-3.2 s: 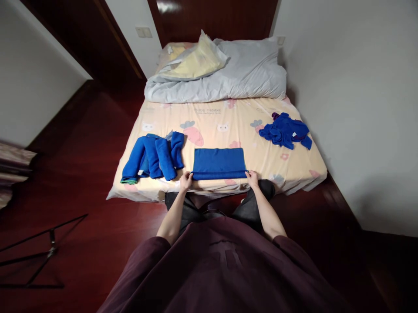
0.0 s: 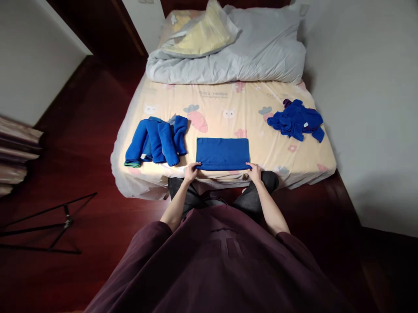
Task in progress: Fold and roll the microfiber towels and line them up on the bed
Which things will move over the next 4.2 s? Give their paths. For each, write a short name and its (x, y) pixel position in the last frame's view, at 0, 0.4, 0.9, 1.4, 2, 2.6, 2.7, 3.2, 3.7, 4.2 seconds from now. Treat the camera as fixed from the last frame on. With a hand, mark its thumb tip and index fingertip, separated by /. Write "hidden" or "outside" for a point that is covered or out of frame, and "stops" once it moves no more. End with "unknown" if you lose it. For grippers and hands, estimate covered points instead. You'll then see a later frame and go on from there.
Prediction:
right hand: (250, 169)/(245, 163) (250, 165)/(248, 162) (249, 162)/(250, 163) (248, 162)/(250, 163) (243, 170)/(242, 164) (250, 166)/(243, 160) (251, 166)/(245, 161) (249, 166)/(247, 162) (248, 162)/(251, 163) (248, 161)/(250, 162)

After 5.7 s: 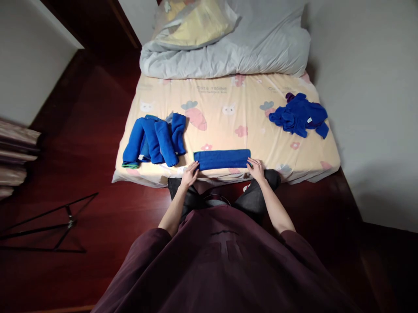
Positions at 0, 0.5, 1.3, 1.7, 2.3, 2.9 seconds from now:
left hand: (198, 170)/(200, 163) (195, 170)/(201, 162) (196, 170)/(199, 166) (196, 169)/(199, 165) (195, 164)/(195, 164) (195, 160)/(194, 162)

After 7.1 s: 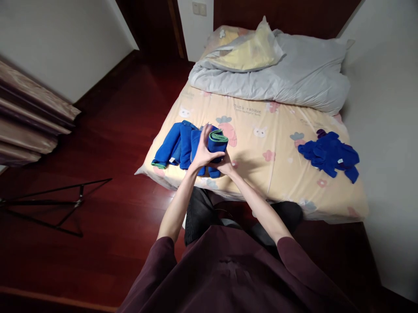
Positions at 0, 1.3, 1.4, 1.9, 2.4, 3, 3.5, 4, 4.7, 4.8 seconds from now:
blue microfiber towel with green trim: (216, 150) (220, 160) (220, 160) (221, 157) (223, 151) (216, 146) (215, 145) (212, 149) stops
blue microfiber towel: (319, 155) (319, 155) (319, 155) (319, 155) (319, 155) (319, 155) (319, 155) (302, 160) (271, 191) (269, 191)
left hand: (224, 153)/(210, 129) (233, 194)/(233, 190) (224, 174)/(225, 172) (217, 162)/(217, 159) (230, 151)/(227, 144) (218, 148)/(219, 142) (213, 165)/(216, 154) (221, 180)/(227, 173) (272, 222)/(277, 217) (269, 216)/(270, 214)

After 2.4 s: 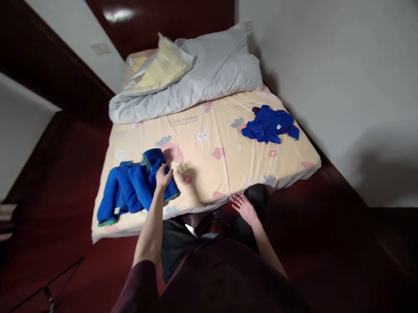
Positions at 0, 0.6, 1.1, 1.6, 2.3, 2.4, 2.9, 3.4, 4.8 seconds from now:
blue microfiber towel with green trim: (162, 174) (159, 169) (156, 168) (146, 180) stops
blue microfiber towel: (261, 129) (261, 129) (261, 129) (251, 140) (236, 183) (234, 183) (227, 187) (228, 188) (196, 211)
left hand: (171, 170)/(168, 164) (164, 171)/(165, 164) (166, 189)/(166, 178) (181, 200)/(185, 189) (222, 220)/(227, 213) (216, 218)/(218, 214) (202, 216)/(200, 217) (211, 232)/(209, 216) (137, 229)/(145, 221)

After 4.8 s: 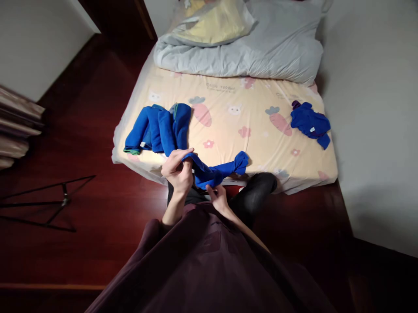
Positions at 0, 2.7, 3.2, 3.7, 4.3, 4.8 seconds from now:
blue microfiber towel: (210, 173) (209, 151) (233, 152) (254, 141) (247, 134) (242, 144)
left hand: (189, 152)/(193, 150) (110, 113)/(110, 109) (148, 122)/(149, 120) (187, 105)/(188, 106) (189, 141)/(193, 141) (197, 154)/(201, 155)

